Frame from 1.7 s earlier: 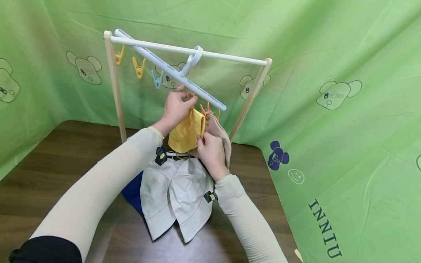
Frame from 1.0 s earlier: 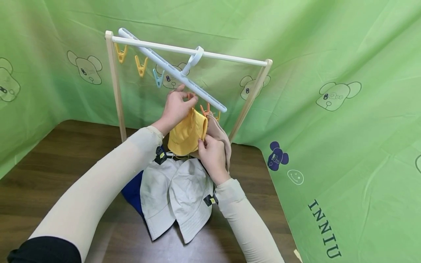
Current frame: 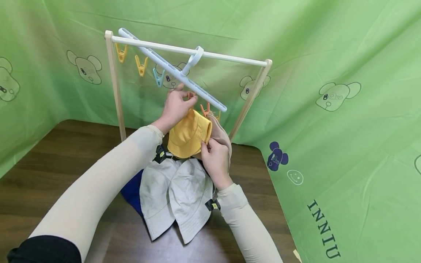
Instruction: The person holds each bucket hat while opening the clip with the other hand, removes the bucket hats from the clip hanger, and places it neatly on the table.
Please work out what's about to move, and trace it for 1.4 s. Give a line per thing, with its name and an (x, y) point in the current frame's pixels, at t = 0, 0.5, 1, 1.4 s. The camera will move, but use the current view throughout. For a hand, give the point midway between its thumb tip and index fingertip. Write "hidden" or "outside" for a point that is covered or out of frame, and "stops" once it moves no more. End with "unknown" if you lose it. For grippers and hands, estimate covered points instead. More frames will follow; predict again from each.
right hand: (214, 145) (219, 145) (223, 146) (225, 146)

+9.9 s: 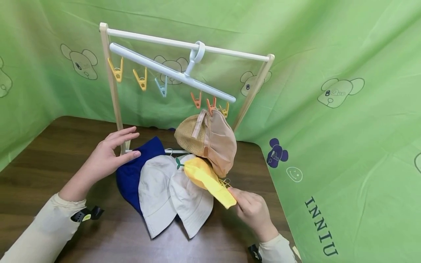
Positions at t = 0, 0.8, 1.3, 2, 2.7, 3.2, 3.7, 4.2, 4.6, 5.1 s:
yellow bucket hat: (209, 181) (203, 188) (203, 192) (205, 197) stops
right hand: (244, 193) (236, 202) (231, 208) (230, 214) (235, 208) (245, 190) (250, 174) (250, 165) (254, 162) (252, 159)

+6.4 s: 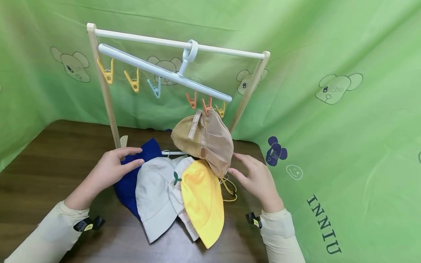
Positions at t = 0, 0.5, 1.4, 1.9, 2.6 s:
left hand: (154, 156) (169, 156) (206, 132) (222, 116) (222, 108)

